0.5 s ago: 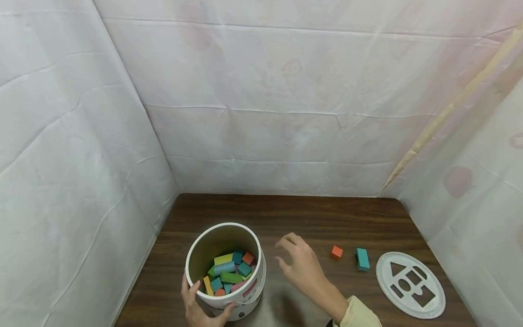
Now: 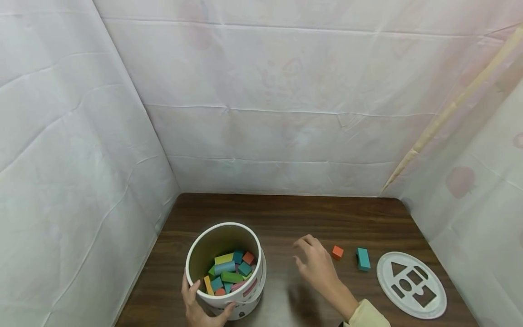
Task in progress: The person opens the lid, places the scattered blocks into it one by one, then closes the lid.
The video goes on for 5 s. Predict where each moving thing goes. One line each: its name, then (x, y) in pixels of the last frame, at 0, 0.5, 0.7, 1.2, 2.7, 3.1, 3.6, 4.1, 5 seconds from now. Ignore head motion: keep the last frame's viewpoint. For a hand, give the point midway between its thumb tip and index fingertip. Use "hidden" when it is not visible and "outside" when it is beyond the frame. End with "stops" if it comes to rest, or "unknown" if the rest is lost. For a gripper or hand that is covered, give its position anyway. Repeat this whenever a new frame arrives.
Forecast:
orange-red cube block: (337, 252) (336, 251) (336, 251) (335, 250) (333, 256) (330, 252) (326, 247) (317, 241) (289, 236)
right hand: (293, 256) (313, 252) (319, 251) (331, 251) (335, 257) (329, 252) (323, 249) (313, 244) (285, 240)

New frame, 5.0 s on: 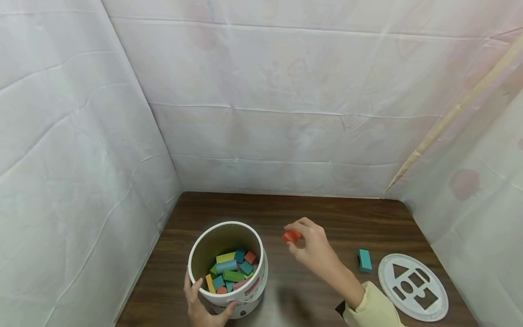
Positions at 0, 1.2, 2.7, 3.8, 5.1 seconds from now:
orange-red cube block: (291, 236) (250, 259) (250, 268) stops
right hand: (286, 240) (245, 255) (304, 245) (346, 252) (364, 268)

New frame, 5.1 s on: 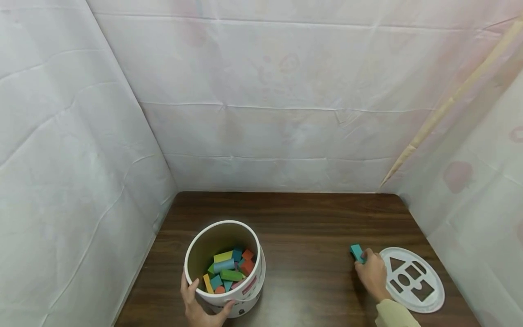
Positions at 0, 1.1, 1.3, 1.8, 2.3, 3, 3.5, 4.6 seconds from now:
teal rectangular block: (358, 253) (336, 235) (329, 231) (309, 228) (275, 240) (244, 251) (236, 281) (236, 281)
right hand: (362, 263) (340, 243) (332, 239) (312, 237) (279, 250) (244, 255) (240, 262) (340, 274)

